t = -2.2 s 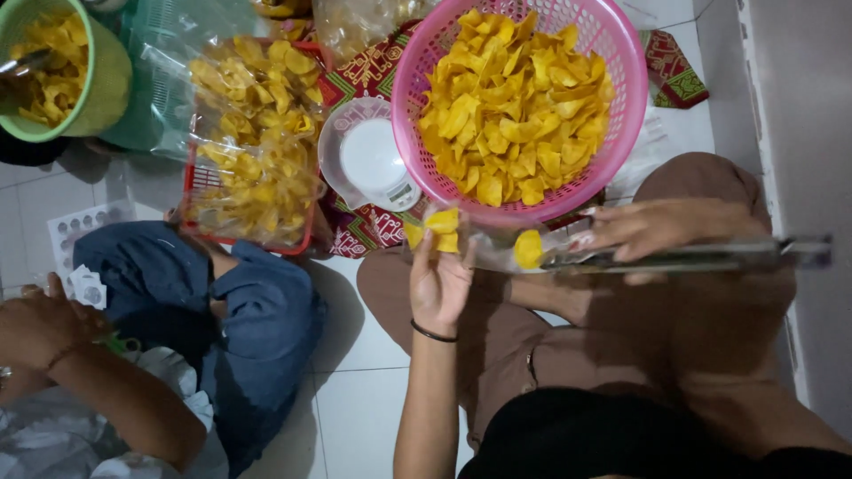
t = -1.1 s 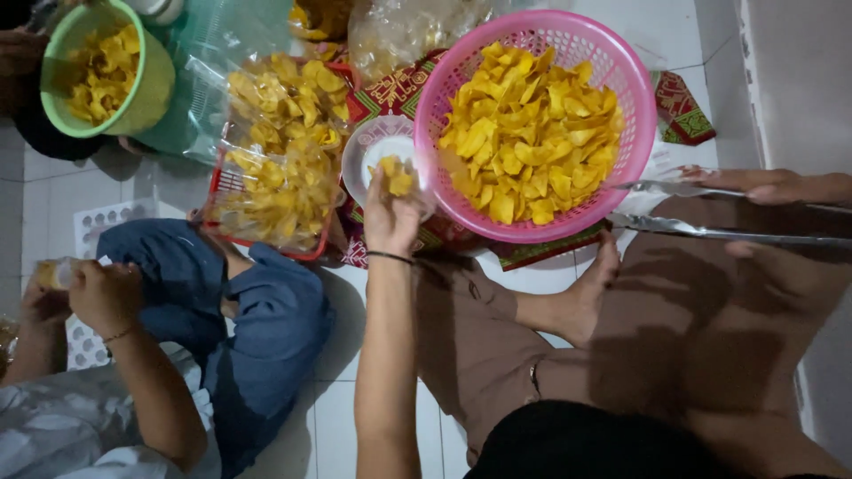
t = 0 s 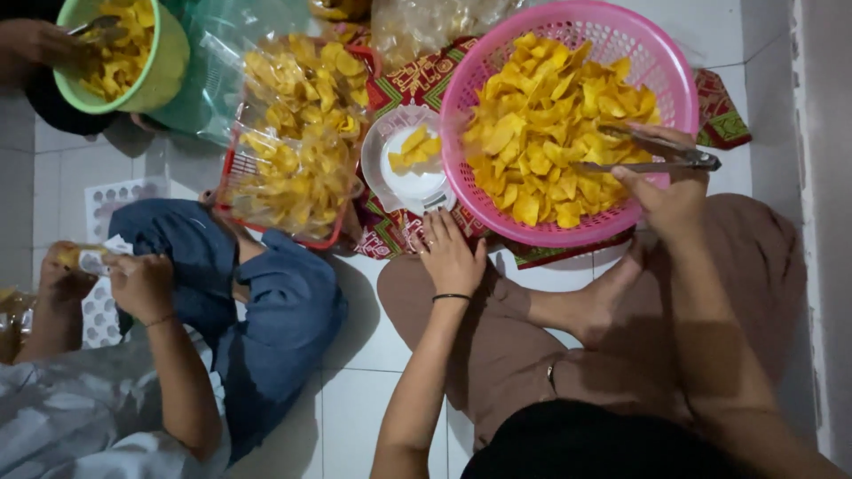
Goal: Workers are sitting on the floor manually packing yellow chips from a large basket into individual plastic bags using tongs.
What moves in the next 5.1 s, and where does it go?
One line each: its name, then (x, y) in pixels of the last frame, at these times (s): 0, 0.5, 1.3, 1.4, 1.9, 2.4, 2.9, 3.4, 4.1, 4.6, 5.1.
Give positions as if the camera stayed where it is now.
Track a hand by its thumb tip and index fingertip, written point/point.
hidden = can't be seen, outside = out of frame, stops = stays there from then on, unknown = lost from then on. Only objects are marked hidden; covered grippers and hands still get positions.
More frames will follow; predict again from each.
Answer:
metal tongs: (652, 153) (677, 146) (733, 135) (724, 140) (696, 148) (721, 149) (707, 149) (737, 152) (793, 245) (724, 275) (812, 176)
small clear plastic bag of chips: (422, 148) (422, 148) (422, 148) (422, 148) (422, 148) (422, 148) (422, 151) (422, 161) (521, 222) (540, 239) (454, 251)
left hand: (482, 240)/(441, 210) (473, 241)/(442, 212) (480, 247)/(444, 216) (480, 247)/(445, 216) (472, 244)/(443, 219) (464, 242)/(439, 216) (426, 193)/(391, 133) (419, 176)/(403, 139) (471, 238)/(468, 196) (505, 254)/(496, 212) (484, 280)/(482, 235)
right hand: (616, 177)/(645, 130) (639, 168)/(683, 120) (688, 141)/(754, 107) (680, 144)/(719, 121) (644, 159)/(681, 124) (678, 155)/(707, 134) (673, 161)/(690, 141) (705, 163)/(726, 141) (737, 264)/(784, 228) (617, 297)/(651, 286) (762, 215)/(840, 146)

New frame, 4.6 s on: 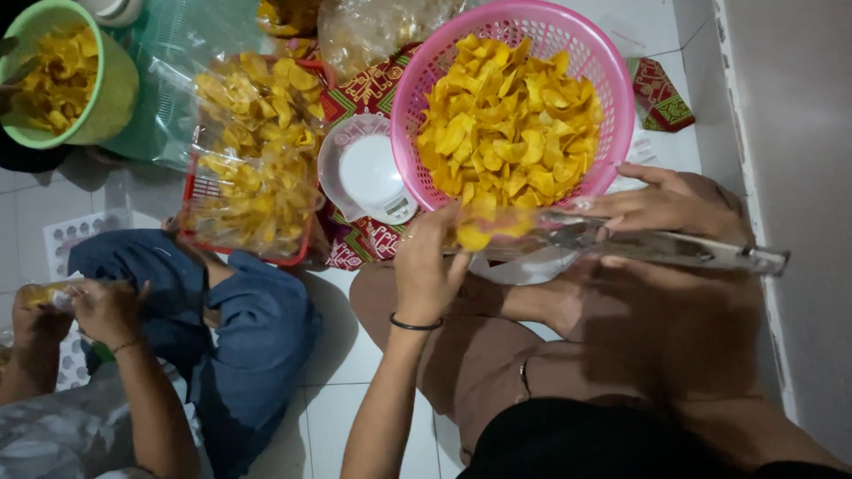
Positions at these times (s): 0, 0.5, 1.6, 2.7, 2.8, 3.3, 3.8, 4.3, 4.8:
metal tongs: (666, 245) (731, 144) (616, 147) (705, 190) (714, 203) (699, 172) (706, 191) (691, 218) (698, 243)
small clear plastic bag of chips: (499, 229) (417, 248) (401, 240) (469, 258) (471, 259) (424, 229) (483, 244) (496, 243) (500, 245)
yellow chip: hidden hidden hidden (554, 221) (565, 240) (564, 184) (571, 218) (538, 242) (548, 242)
left hand: (470, 247)/(456, 206) (451, 274)/(445, 231) (429, 258)/(410, 244) (437, 273)/(430, 240) (436, 269)/(428, 241) (459, 254)/(434, 222) (469, 259)/(451, 221) stops
right hand: (574, 277)/(602, 262) (693, 185)/(751, 115) (580, 155)/(598, 139) (704, 211)/(722, 176) (727, 222)/(741, 185) (715, 184)/(731, 151) (736, 204)/(741, 169) (666, 229)/(702, 198) (657, 271)/(687, 232)

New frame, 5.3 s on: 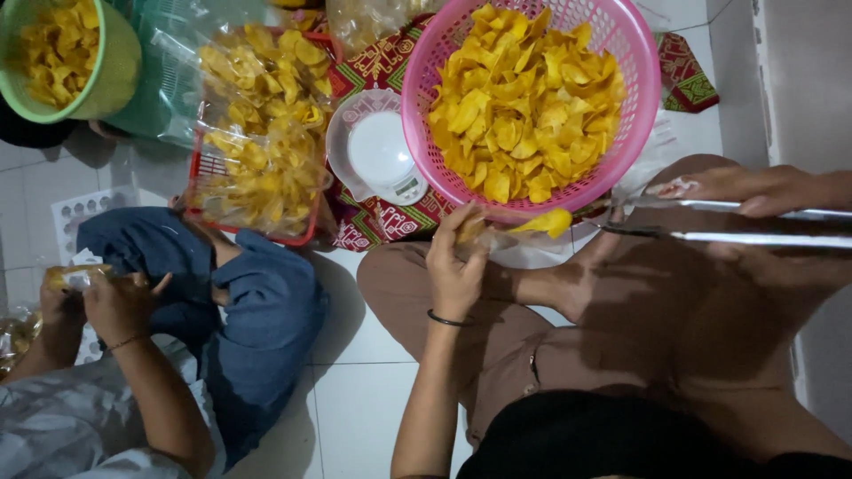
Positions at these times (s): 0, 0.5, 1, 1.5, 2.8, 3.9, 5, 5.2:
metal tongs: (739, 224) (711, 253) (731, 205) (657, 170) (716, 267) (585, 148) (562, 176) (564, 177)
small clear plastic bag of chips: (513, 229) (513, 231) (509, 220) (465, 186) (496, 222) (402, 230) stops
yellow chip: (547, 222) (558, 230) (558, 203) hidden hidden hidden hidden hidden
left hand: (485, 246)/(470, 205) (486, 242)/(473, 204) (483, 239)/(469, 204) (461, 208)/(439, 182) (457, 229)/(446, 198) (433, 230)/(403, 214) (440, 234)/(408, 217) (442, 232)/(411, 215)
right hand: (717, 255)/(750, 206) (756, 257)/(694, 253) (693, 241)/(731, 194) (622, 208)/(620, 155) (682, 290)/(654, 261) (552, 178)/(571, 114) (531, 202)/(542, 143) (532, 201)/(542, 148)

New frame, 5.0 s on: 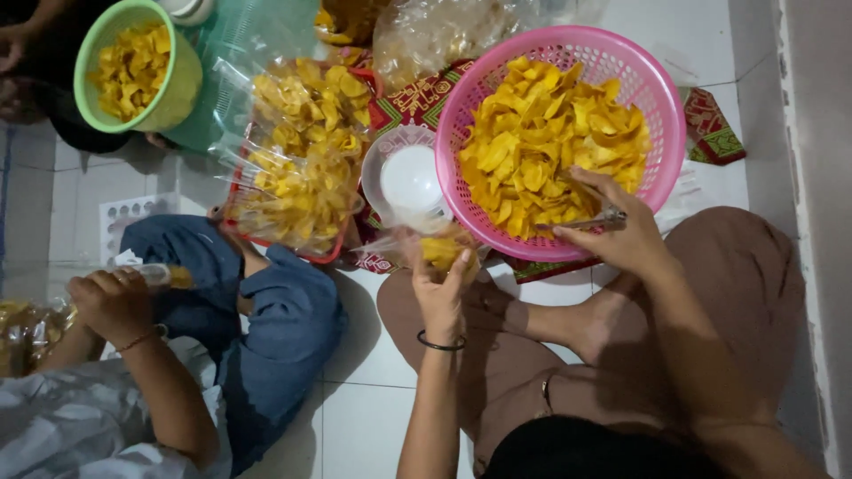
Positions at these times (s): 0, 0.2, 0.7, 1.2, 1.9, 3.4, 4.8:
metal tongs: (590, 210) (591, 211) (651, 178) (617, 186) (623, 190) (647, 212) (614, 203)
left hand: (465, 255)/(436, 236) (467, 254)/(439, 234) (464, 257)/(446, 237) (471, 254)/(445, 236) (465, 255)/(439, 236) (448, 267)/(421, 247) (452, 265)/(427, 247)
right hand: (557, 233)/(573, 178) (558, 232)/(572, 182) (606, 188)/(651, 137) (576, 201)/(605, 166) (581, 203)/(596, 173) (620, 224)/(632, 194) (574, 218)/(593, 174)

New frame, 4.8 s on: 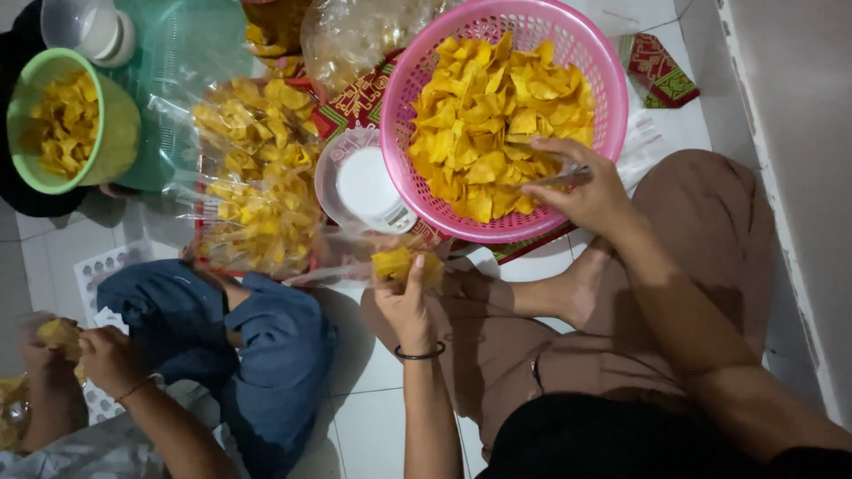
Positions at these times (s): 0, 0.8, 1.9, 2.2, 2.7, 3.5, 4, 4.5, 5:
metal tongs: (556, 169) (601, 137) (618, 129) (611, 150) (621, 141) (588, 151) (658, 130) (643, 223) (682, 128)
small clear plastic bag of chips: (389, 261) (386, 266) (389, 265) (391, 265) (419, 255) (442, 247) (440, 249) (468, 252) (379, 245)
left hand: (416, 262)/(389, 249) (411, 264)/(384, 251) (416, 267)/(387, 253) (420, 268)/(401, 256) (441, 266)/(422, 248) (444, 270)/(426, 248) (443, 271)/(427, 251) (438, 268)/(430, 244) (406, 248)/(387, 235)
right hand: (522, 192)/(530, 145) (553, 151)/(586, 109) (570, 142)/(612, 96) (580, 170)/(580, 111) (584, 163)/(595, 129) (542, 170)/(568, 133) (623, 131)/(636, 117) (602, 237)/(620, 201) (642, 152)/(689, 91)

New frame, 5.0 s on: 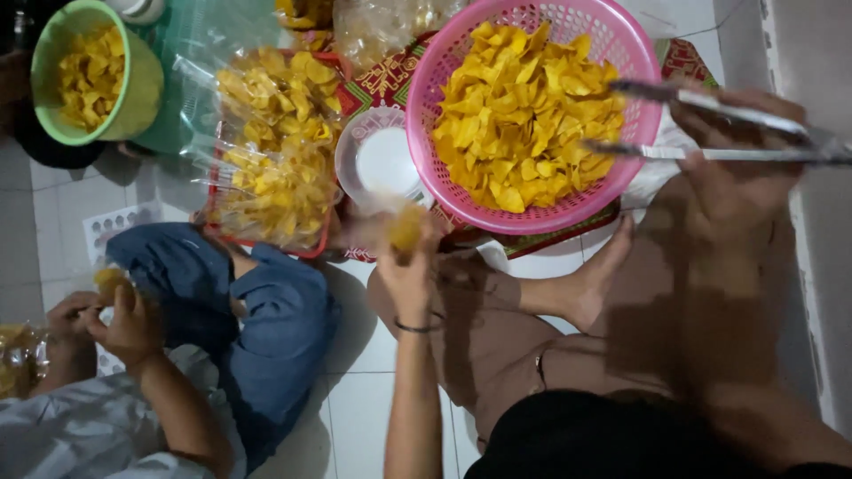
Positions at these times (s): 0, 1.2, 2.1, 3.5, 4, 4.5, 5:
metal tongs: (726, 133) (616, 121) (615, 130) (627, 123) (561, 178) (583, 168) (641, 133)
small clear plastic bag of chips: (397, 232) (397, 183) (397, 183) (397, 183) (397, 183) (397, 183) (380, 120)
left hand: (425, 236)/(406, 223) (442, 248)/(423, 221) (452, 218)/(427, 199) (458, 238)/(447, 231) (457, 258)/(449, 239) (404, 222)/(433, 212) (333, 134)/(342, 116)
right hand: (681, 155)/(737, 95) (592, 138)/(619, 95) (588, 147)/(611, 103) (594, 143)/(630, 93) (527, 200)/(550, 166) (546, 185)/(558, 152) (609, 152)/(641, 114)

